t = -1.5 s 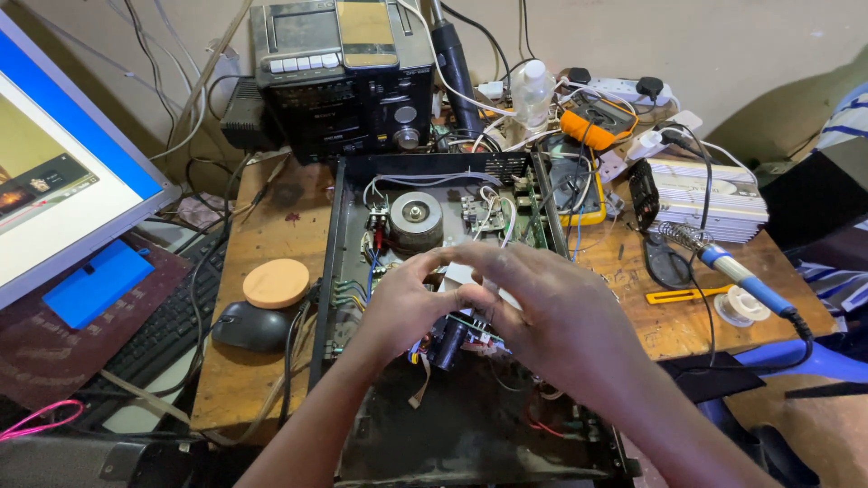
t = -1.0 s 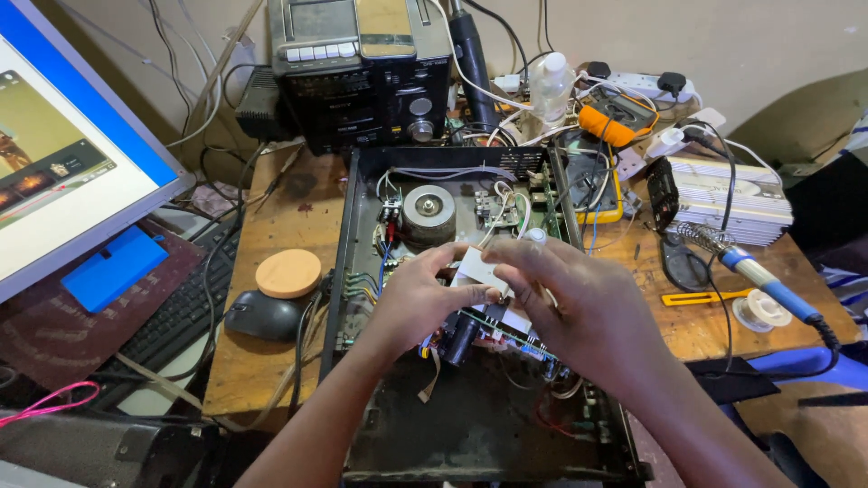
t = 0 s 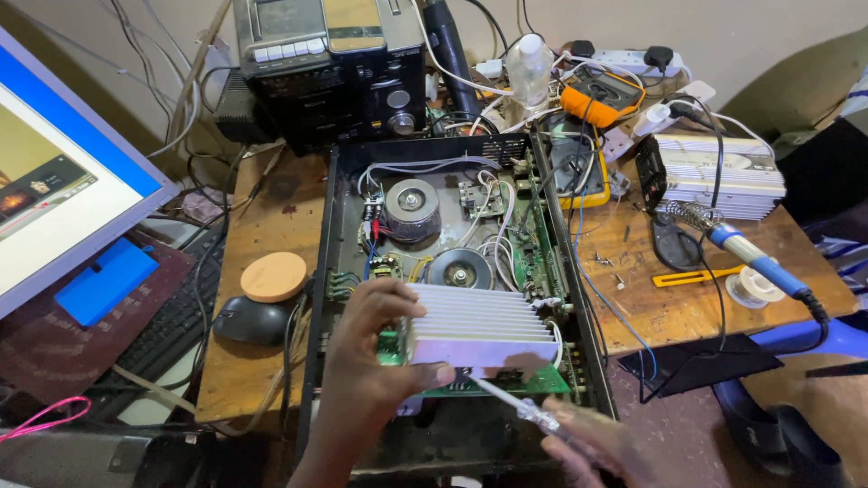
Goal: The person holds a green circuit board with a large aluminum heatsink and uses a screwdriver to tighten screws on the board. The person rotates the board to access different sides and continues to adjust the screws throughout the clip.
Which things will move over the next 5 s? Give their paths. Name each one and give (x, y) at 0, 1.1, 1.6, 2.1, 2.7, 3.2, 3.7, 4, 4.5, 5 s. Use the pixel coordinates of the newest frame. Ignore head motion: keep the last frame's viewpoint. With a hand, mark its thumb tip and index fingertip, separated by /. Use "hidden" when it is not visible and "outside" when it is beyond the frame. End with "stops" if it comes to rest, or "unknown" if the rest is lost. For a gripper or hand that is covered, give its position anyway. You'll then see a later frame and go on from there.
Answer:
green circuit board with aluminum heatsink: (477, 335) (422, 351) (436, 299) (439, 307) stops
clear-handled screwdriver: (526, 409) (470, 442) (508, 374) (505, 378) (498, 378) (482, 366) (483, 364) (502, 376) (486, 367) (485, 367)
left hand: (454, 372)/(421, 321) (398, 430)/(358, 347) (439, 343)/(382, 304) (438, 357)/(400, 289) (439, 363)/(385, 282) (442, 367)/(383, 282) (446, 368)/(386, 282) stops
right hand: (549, 452)/(559, 414) (488, 474)/(484, 465) (528, 401)/(524, 370) (525, 411)/(518, 371) (510, 404)/(505, 383) (498, 399)/(499, 369) (498, 401)/(496, 357) (486, 391)/(489, 383) (493, 361)/(477, 391) (494, 364)/(478, 387)

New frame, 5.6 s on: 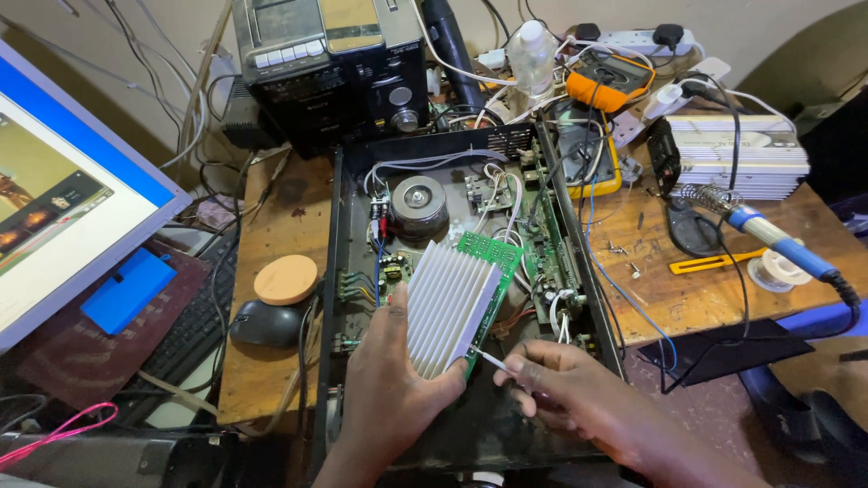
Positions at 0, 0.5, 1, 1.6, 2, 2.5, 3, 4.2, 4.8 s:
clear-handled screwdriver: (500, 365) (498, 365) (494, 363) (513, 377) (496, 362) (494, 361) (494, 362) (500, 366) (492, 359)
right hand: (504, 360)/(498, 384) (507, 362)/(484, 390) (504, 370)/(518, 404) (507, 353)/(491, 387) (506, 375)/(517, 398) (504, 370)/(500, 392) (505, 357)/(483, 380) (502, 389)/(503, 376) (505, 392)/(499, 362)

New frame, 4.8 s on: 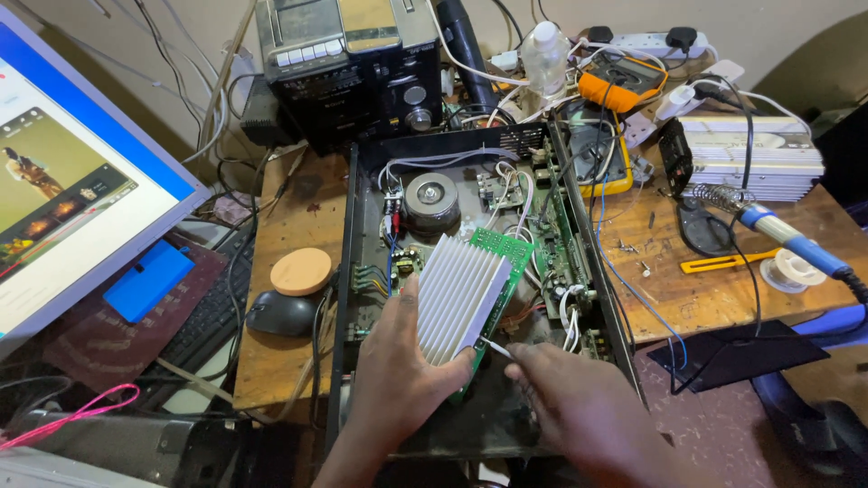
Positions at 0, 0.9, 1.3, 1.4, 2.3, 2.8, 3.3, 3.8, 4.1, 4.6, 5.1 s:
green circuit board with aluminum heatsink: (465, 297) (469, 298) (468, 296) (467, 298) (465, 298) (465, 298) (465, 298) (465, 296) (467, 298) (458, 311) (477, 329)
clear-handled screwdriver: (500, 350) (505, 351) (513, 356) (501, 349) (501, 351) (501, 352) (498, 349) (495, 345) (502, 346) (685, 265) (672, 252)
left hand: (469, 354)/(410, 274) (473, 352)/(414, 272) (471, 354)/(415, 273) (471, 355)/(415, 273) (471, 355)/(410, 272) (470, 354)/(410, 271) (473, 356)/(410, 272) (471, 356)/(413, 274) (471, 355)/(414, 272) (455, 364)/(409, 284) (459, 390)/(438, 299)
right hand: (513, 383)/(507, 354) (515, 356)/(503, 378) (516, 353)/(509, 371) (512, 356)/(518, 372) (513, 362)/(517, 389) (511, 352)/(494, 376) (511, 379)/(503, 345) (527, 404)/(511, 355) (506, 359)/(528, 377) (671, 271)/(668, 268) (660, 265)/(664, 272)

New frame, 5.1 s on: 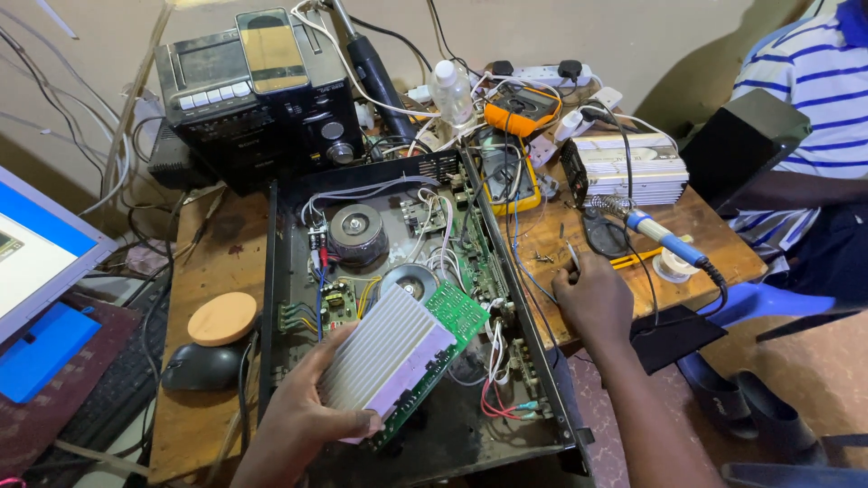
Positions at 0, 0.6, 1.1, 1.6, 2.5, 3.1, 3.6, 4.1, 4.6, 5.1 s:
green circuit board with aluminum heatsink: (396, 355) (402, 360) (400, 357) (400, 364) (403, 334) (396, 335) (391, 338) (392, 338) (392, 339) (389, 348)
clear-handled screwdriver: (574, 259) (584, 261) (597, 262) (609, 260) (483, 352) (479, 355) (480, 359) (472, 360) (469, 368) (458, 377)
left hand: (378, 420)/(358, 330) (387, 405)/(375, 323) (389, 407)/(348, 329) (385, 419)/(352, 347) (376, 327)/(361, 308) (387, 345)/(363, 319) (387, 348)/(361, 321) (389, 352)/(361, 321) (391, 354)/(361, 322) (379, 375)/(353, 342)
right hand: (565, 272)/(571, 278) (566, 271)/(571, 280) (576, 269)/(574, 278) (590, 271)/(583, 265) (452, 370)/(456, 367) (453, 374)/(453, 369) (453, 376)/(453, 373) (448, 374)/(456, 371) (448, 372)/(456, 373) (442, 382)/(456, 378)

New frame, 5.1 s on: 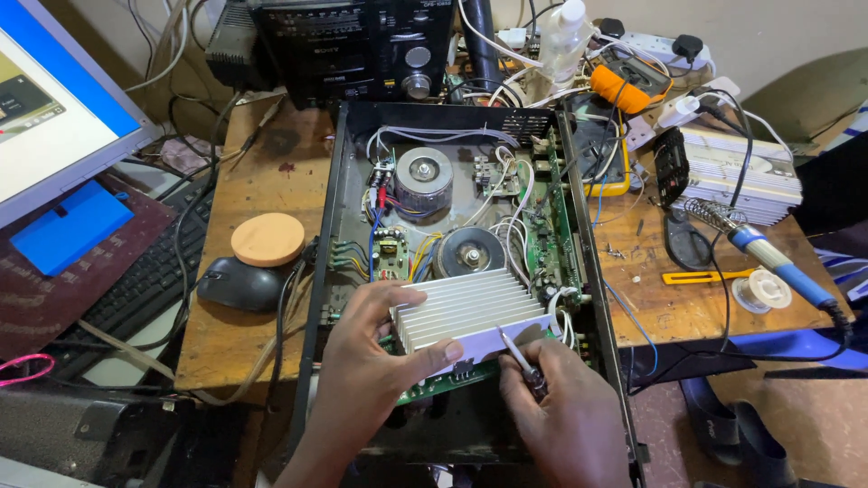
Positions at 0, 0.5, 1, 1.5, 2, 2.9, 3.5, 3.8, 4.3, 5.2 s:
green circuit board with aluminum heatsink: (469, 323) (447, 323) (446, 312) (443, 308) (443, 307) (444, 308) (460, 292) stops
clear-handled screwdriver: (525, 366) (511, 369) (517, 299) (490, 300) (485, 302) (572, 290) (543, 342) (551, 333) stops
left hand: (456, 350)/(428, 306) (417, 408)/(368, 351) (444, 391)/(400, 321) (435, 381)/(384, 290) (437, 382)/(391, 288) (435, 376)/(382, 294) (478, 314)/(436, 230) stops
right hand: (506, 368)/(521, 367) (491, 369)/(498, 357) (495, 317)/(501, 299) (487, 316)/(503, 320) (482, 324)/(484, 308) (542, 296)/(543, 308) (548, 359)/(545, 317) (566, 356)/(561, 329) (568, 352)/(564, 339) (563, 352)/(567, 286)

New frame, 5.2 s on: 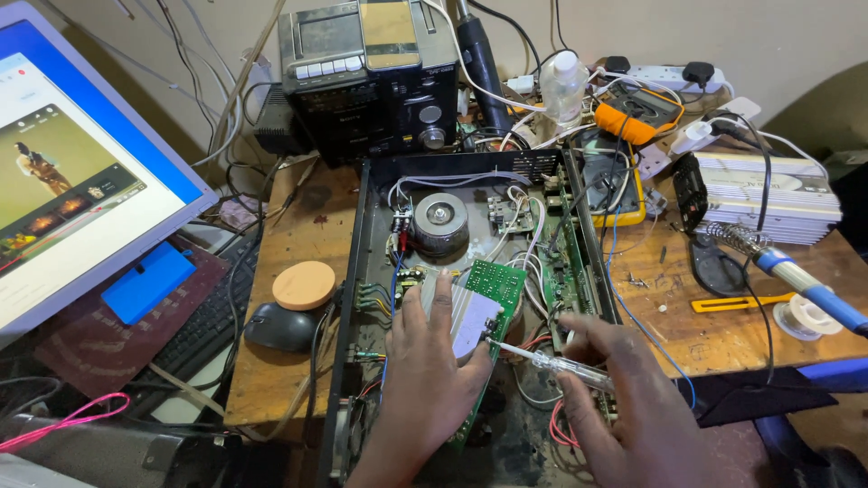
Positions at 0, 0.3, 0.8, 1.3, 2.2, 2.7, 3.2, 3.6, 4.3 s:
clear-handled screwdriver: (551, 362) (548, 364) (535, 359) (548, 362) (542, 361) (527, 357) (535, 356) (531, 355) (526, 359)
left hand: (484, 345)/(444, 274) (486, 346)/(441, 277) (484, 344)/(441, 274) (476, 357)/(440, 276) (460, 329)/(438, 276) stops
right hand: (565, 383)/(564, 319) (556, 382)/(559, 316) (555, 362)/(545, 339) (562, 380)/(560, 322) (549, 381)/(546, 315) (550, 379)/(535, 342) (552, 376)/(539, 326) (554, 362)/(542, 337) (549, 369)/(536, 344)

